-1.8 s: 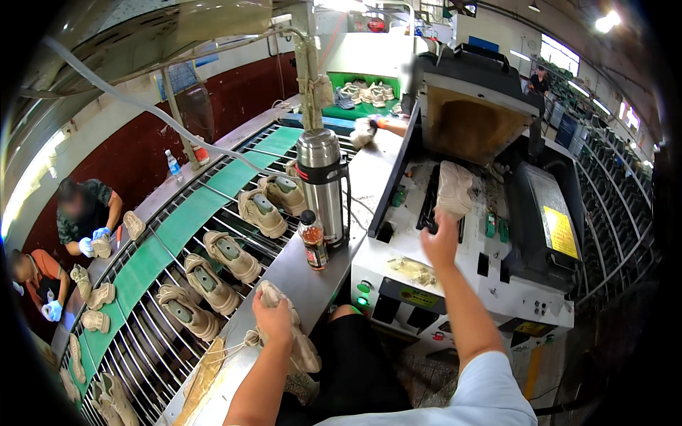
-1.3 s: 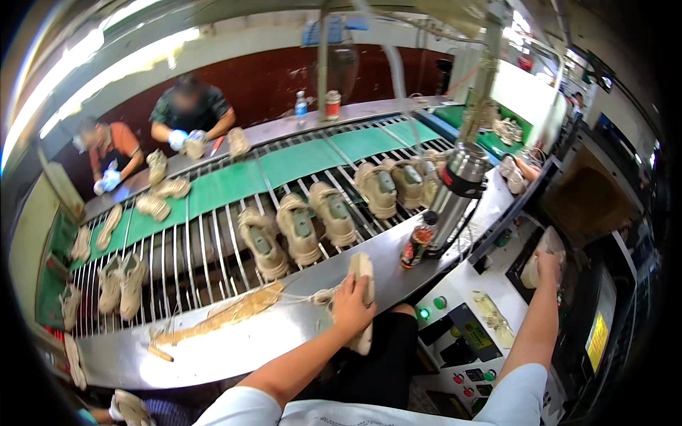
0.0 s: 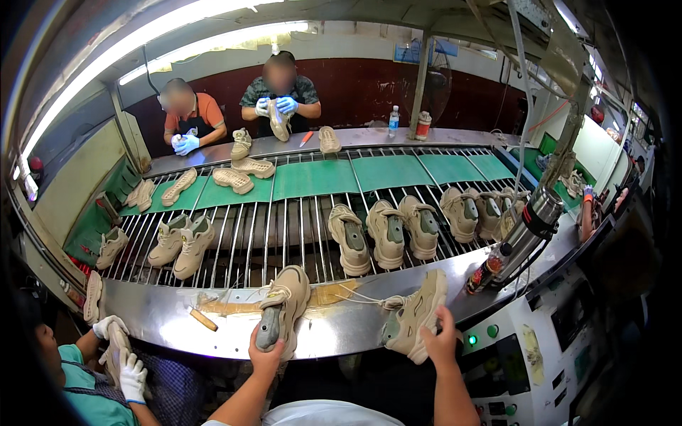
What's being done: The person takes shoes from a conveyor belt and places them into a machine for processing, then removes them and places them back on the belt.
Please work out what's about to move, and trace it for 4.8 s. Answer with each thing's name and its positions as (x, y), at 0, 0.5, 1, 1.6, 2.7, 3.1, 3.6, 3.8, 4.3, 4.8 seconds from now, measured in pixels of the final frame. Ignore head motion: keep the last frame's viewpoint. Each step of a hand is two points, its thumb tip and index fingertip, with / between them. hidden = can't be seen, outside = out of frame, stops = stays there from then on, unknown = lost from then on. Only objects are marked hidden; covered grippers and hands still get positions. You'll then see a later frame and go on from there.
beige sneaker: (416, 316) (414, 316) (411, 314) (450, 360) (584, 304) stops
beige sneaker: (282, 309) (292, 254) (295, 239) (311, 242) stops
left hand: (282, 339)/(262, 322) (297, 264)/(278, 257) (300, 272)/(279, 263) (417, 337)/(424, 336) (369, 319)/(372, 320) (361, 327)/(364, 320) (368, 327)/(369, 318) (366, 328)/(367, 319) (371, 327)/(369, 318) (386, 322)/(386, 311)
right hand: (422, 330)/(439, 308) (420, 344)/(437, 325) (415, 346)/(429, 320) (466, 397)/(451, 373) (584, 304)/(592, 302) (579, 304)/(589, 301) (573, 303)/(585, 301) (572, 302)/(582, 302) (570, 311)/(584, 303) (577, 354)/(589, 347)

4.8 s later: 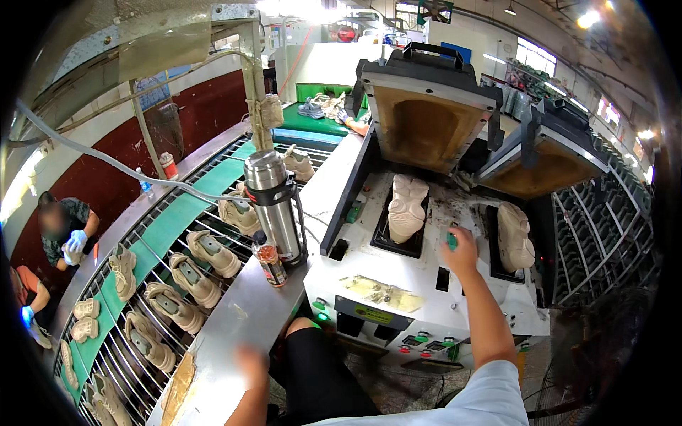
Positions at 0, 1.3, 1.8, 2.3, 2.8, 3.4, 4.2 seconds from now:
beige sneaker: (515, 236) (536, 266) (256, 349) (177, 423) (140, 371) (144, 367) (139, 346)
left hand: (254, 351)/(245, 343) (260, 369)/(260, 365) outside/(232, 394) outside (148, 381)/(133, 383) (153, 381)/(139, 384) (109, 317)/(121, 313)
right hand: (444, 244)/(451, 229) (522, 276)/(535, 271) (268, 404)/(248, 377) outside/(232, 421) (317, 351)/(317, 351) (309, 350)/(310, 351) (258, 331)/(259, 330)

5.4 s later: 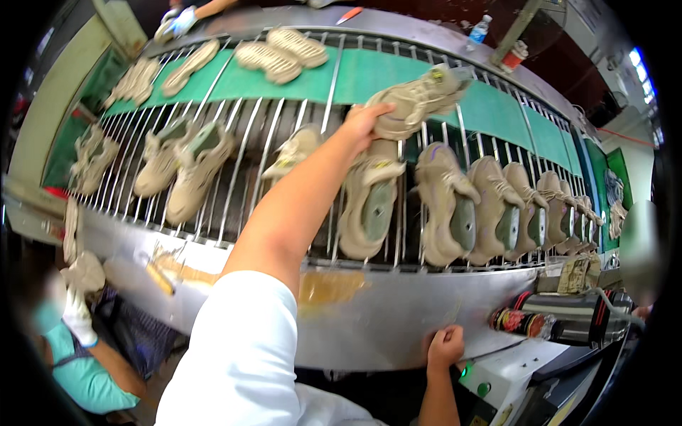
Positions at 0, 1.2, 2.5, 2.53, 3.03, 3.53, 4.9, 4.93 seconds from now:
beige sneaker: hidden hidden (565, 391) (565, 391) (565, 391) (564, 395) (400, 360) (372, 356)
beige sneaker: (418, 101) outside hidden hidden hidden hidden hidden hidden
left hand: (390, 103)/(388, 107) (460, 375)/(452, 372) (446, 374)/(444, 370) (444, 389)/(443, 385) outside (382, 318)/(374, 321) (342, 398)/(360, 366) (328, 393)/(339, 361)
right hand: (444, 332)/(446, 334) outside outside outside outside (550, 400)/(561, 405) (393, 398)/(405, 376) (384, 401)/(395, 380)

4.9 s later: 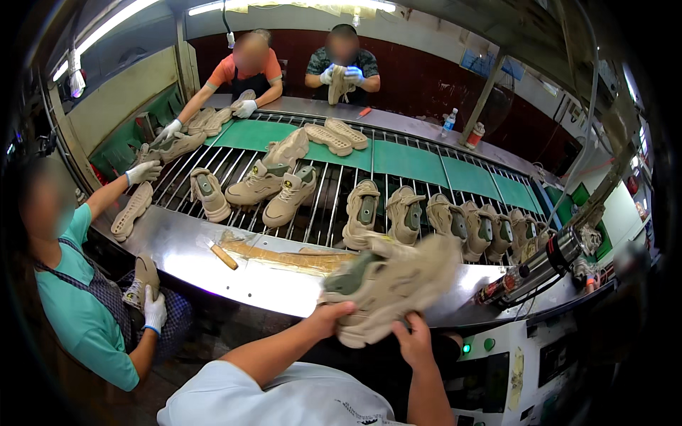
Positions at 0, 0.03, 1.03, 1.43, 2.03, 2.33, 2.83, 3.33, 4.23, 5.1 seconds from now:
beige sneaker: (390, 288) (370, 284) (323, 202) (335, 205) stops
beige sneaker: (286, 149) (286, 149) (286, 149) (285, 148) (280, 152) (283, 153) (300, 208) (472, 376) (561, 358) (562, 352)
left hand: (352, 306)/(362, 290) (341, 305)/(346, 288) (324, 220)/(304, 210) (290, 162)/(282, 151) (284, 172)/(288, 150) (303, 146)/(297, 134) (268, 208)/(295, 202) (428, 351)/(426, 357) (377, 302)/(374, 302) (381, 297)/(383, 298)
right hand: (391, 325)/(397, 311) (385, 327)/(390, 312) (431, 359)/(431, 359) (431, 355)/(431, 356) (430, 351)/(432, 352) (431, 351)/(431, 351) (408, 336)/(413, 328) (485, 392)/(486, 360) (566, 350)/(579, 360) (546, 414)/(562, 410)

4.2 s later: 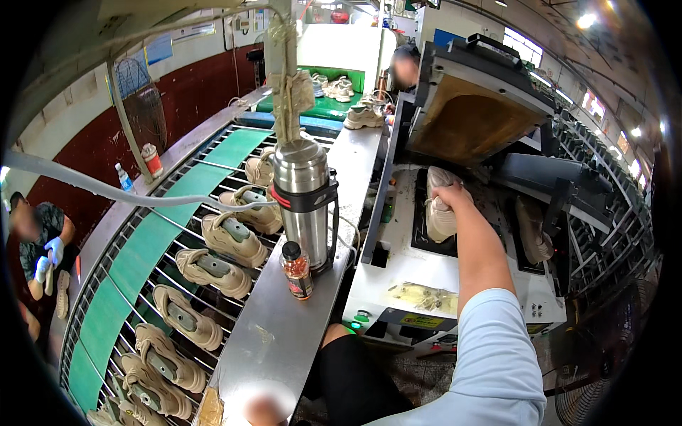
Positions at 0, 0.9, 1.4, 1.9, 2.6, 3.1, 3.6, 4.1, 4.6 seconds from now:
beige sneaker: (533, 229) (533, 229) (530, 228) (550, 222) (455, 304) outside (169, 424) (153, 401) (152, 396)
left hand: (267, 399)/(268, 398) (266, 378)/(268, 372) (329, 339)/(339, 331) (269, 392)/(276, 399) outside/(334, 397) outside outside (175, 424)/(153, 409) (117, 414)/(121, 410)
right hand: (438, 197)/(460, 180) (500, 246)/(509, 228) (526, 237)/(543, 225) (542, 246)/(558, 237) (442, 340)/(432, 314) outside (353, 364)/(354, 365) (349, 359)/(350, 360) (351, 359)/(353, 359)

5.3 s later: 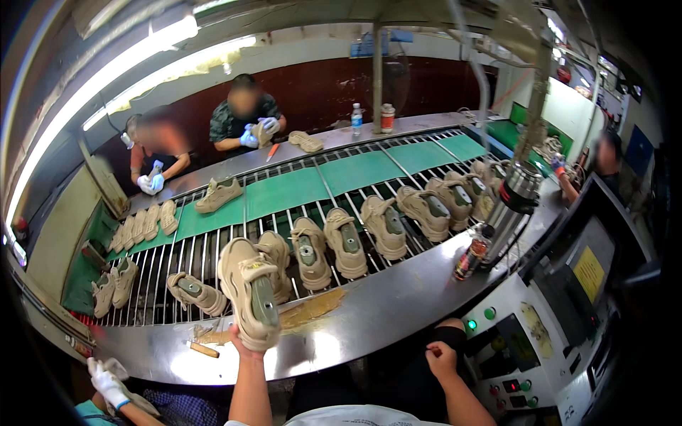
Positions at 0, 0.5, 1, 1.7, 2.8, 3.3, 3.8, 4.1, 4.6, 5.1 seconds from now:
beige sneaker: hidden hidden hidden hidden hidden (575, 271) (585, 272) (593, 297) (444, 305) (247, 282)
beige sneaker: (249, 292) (506, 352) hidden (610, 345) (611, 351) hidden hidden hidden hidden hidden
left hand: (235, 322)/(252, 303) (455, 370)/(464, 376) (424, 314)/(425, 318) (405, 307)/(406, 311) (495, 381)/(494, 382) (341, 325)/(341, 326) (356, 328)/(353, 328) (362, 328)/(359, 329) (395, 358)/(393, 323) (232, 299)/(229, 291)
right hand: (427, 350)/(429, 348) (518, 368)/(484, 344) unknown

